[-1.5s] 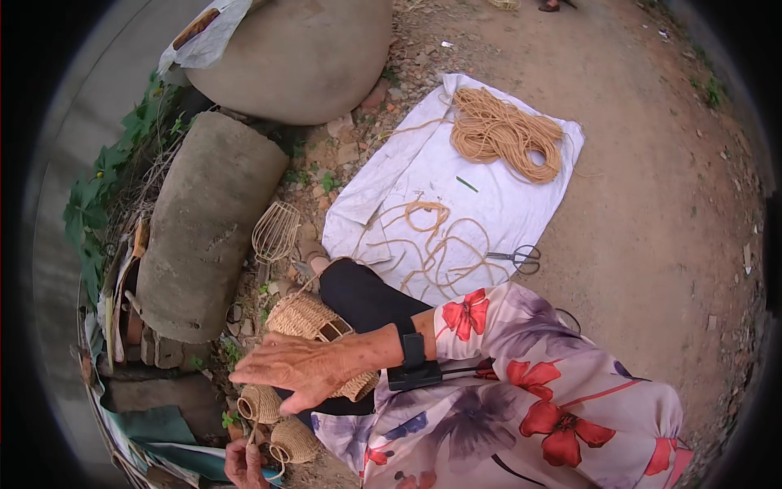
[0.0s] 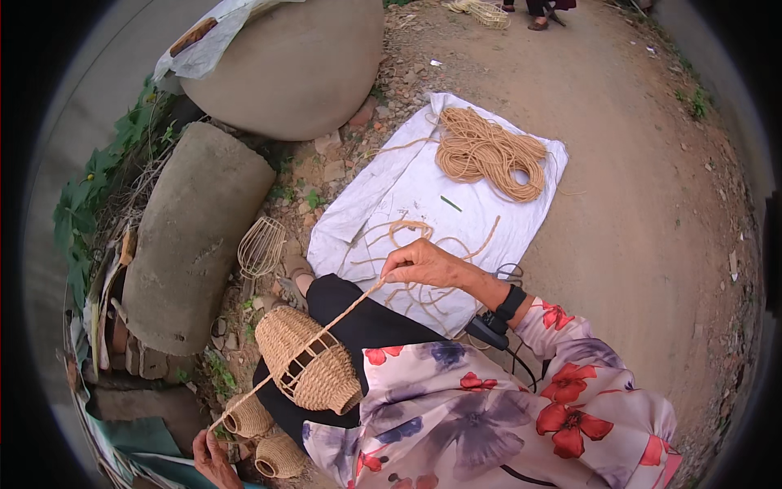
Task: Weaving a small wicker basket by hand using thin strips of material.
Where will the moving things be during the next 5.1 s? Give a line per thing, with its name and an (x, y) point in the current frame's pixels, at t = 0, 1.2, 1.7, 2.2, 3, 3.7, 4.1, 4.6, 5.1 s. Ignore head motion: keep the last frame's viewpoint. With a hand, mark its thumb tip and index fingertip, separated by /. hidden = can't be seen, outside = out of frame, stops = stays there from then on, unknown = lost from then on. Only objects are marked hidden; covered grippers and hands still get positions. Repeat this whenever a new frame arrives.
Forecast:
long tan weaving strand: (297, 355) (295, 441) (287, 446) (292, 448) (278, 440) (283, 434) (283, 396) (281, 369) (295, 361)
left hand: (208, 432)/(210, 433) (323, 415)/(324, 408) (297, 424)/(303, 419) (302, 402)/(302, 400) (280, 383)/(279, 373) (298, 375)/(295, 373) (294, 387)/(288, 381) (281, 375)/(278, 371) (297, 367)/(294, 364)
right hand: (389, 281)/(387, 280) (312, 381)/(314, 372) (325, 324)/(320, 322) (322, 314)/(321, 312) (277, 373)/(283, 368) (301, 359)/(301, 357) (302, 324)/(305, 317) (310, 335)/(306, 330) (316, 337)/(319, 334)

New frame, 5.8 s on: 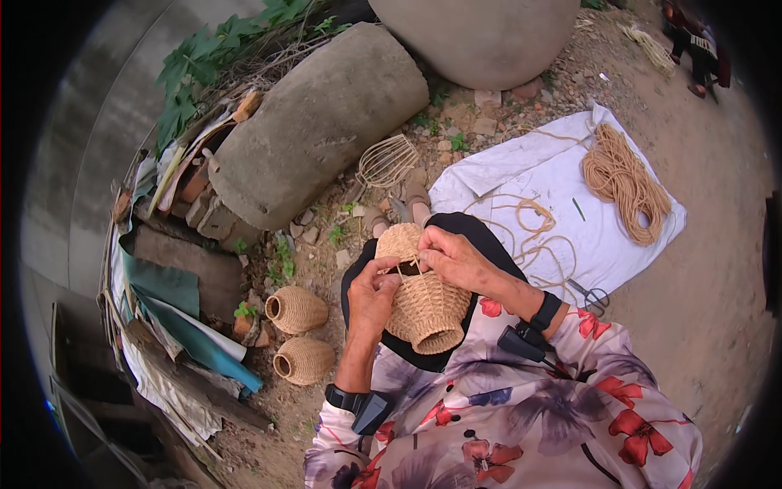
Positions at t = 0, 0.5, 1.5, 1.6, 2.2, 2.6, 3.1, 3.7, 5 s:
long tan weaving strand: (396, 276) (398, 280) (352, 343) (353, 344) (355, 342) (351, 343) (352, 343) (354, 342) (345, 346)
left hand: (389, 276)/(392, 266) (404, 290)/(402, 268) (420, 279)/(414, 271) (420, 280)/(414, 272) (417, 274)/(413, 272) (414, 273)/(412, 273) (413, 272)/(411, 273) (418, 274)/(415, 269) (421, 270)/(419, 268)
right hand: (424, 257)/(426, 255) (422, 275)/(425, 270) (426, 263)/(435, 268) (427, 261)/(436, 266) (430, 271)/(434, 270) (442, 266)/(440, 267) (438, 278)/(433, 271) (434, 272)/(437, 267) (431, 259)/(427, 249)

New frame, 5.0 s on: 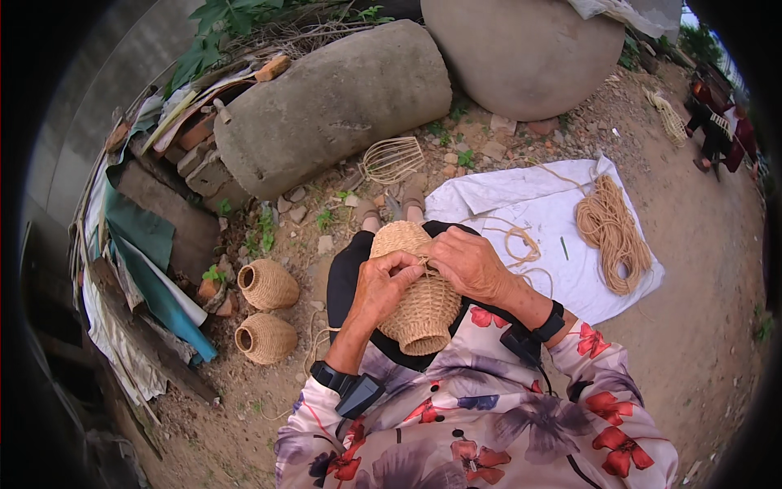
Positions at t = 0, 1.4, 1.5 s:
long tan weaving strand: (330, 330) (416, 277) (416, 277)
left hand: (422, 269)/(419, 267) (421, 286)/(415, 278) (421, 285)/(415, 277)
right hand: (438, 260)/(436, 249) (434, 268)/(428, 266) (433, 271)/(427, 270)

